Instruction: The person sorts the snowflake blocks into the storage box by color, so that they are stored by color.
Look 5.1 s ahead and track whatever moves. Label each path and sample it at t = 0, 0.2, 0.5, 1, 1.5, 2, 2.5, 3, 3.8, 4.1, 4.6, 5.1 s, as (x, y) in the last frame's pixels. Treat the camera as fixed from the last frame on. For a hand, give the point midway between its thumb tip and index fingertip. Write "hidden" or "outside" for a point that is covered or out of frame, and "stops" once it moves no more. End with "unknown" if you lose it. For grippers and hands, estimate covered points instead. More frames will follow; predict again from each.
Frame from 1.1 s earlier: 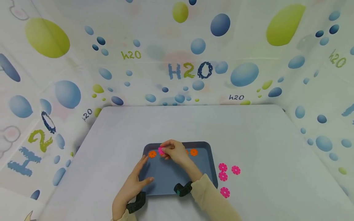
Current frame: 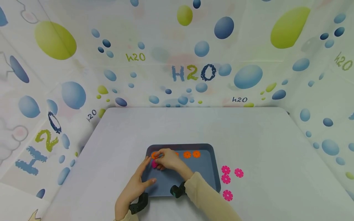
pink snowflake block: (226, 170) (226, 170) (226, 170) (226, 170) (226, 170) (226, 170) (226, 170) (221, 170) (221, 170) (222, 170) (224, 158) (212, 145)
right hand: (150, 159) (150, 159) (153, 154) (178, 142) (207, 147) (218, 159) (221, 168) (220, 170) (217, 171) (219, 170) (222, 156) (209, 142)

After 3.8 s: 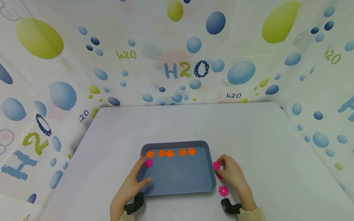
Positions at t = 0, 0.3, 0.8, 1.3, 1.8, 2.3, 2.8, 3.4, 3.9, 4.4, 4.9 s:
pink snowflake block: (216, 166) (217, 166) (219, 154) (206, 142) (186, 140) (176, 145) (164, 157) (162, 163) stops
right hand: (212, 167) (214, 166) (216, 152) (204, 139) (184, 135) (173, 141) (161, 154) (159, 159) (161, 155) (183, 140) (204, 140)

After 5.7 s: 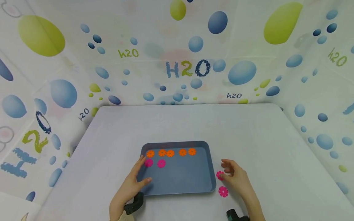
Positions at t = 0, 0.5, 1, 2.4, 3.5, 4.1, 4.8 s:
pink snowflake block: (221, 175) (221, 175) (223, 176) (206, 146) (182, 145) (177, 159) (174, 162)
right hand: (216, 166) (216, 171) (216, 174) (201, 144) (177, 142) (174, 156) (172, 160)

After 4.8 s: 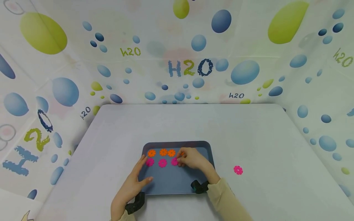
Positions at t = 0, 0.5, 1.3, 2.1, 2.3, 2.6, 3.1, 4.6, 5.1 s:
pink snowflake block: (238, 170) (238, 170) (238, 170) (238, 170) (238, 170) (238, 170) (236, 174) (227, 160) (215, 151)
right hand: (173, 160) (179, 153) (203, 152) (225, 164) (228, 168) (230, 171) (230, 172) (222, 156) (212, 147)

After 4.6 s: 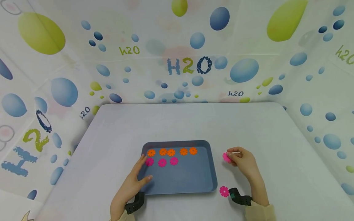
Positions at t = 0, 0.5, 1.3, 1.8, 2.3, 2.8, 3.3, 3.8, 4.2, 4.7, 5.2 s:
pink snowflake block: (227, 157) (215, 148) (193, 151) (185, 160) stops
right hand: (223, 153) (212, 144) (188, 148) (181, 156) (182, 155) (186, 150) (198, 148) (209, 161) (217, 172) (218, 183) (218, 187)

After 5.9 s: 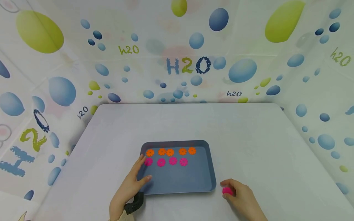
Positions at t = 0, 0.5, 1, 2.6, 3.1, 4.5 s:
pink snowflake block: (227, 191) (233, 186) (237, 169) (201, 143) (197, 155) (193, 159)
right hand: (218, 191) (224, 186) (228, 167) (197, 139) (193, 149) (191, 152)

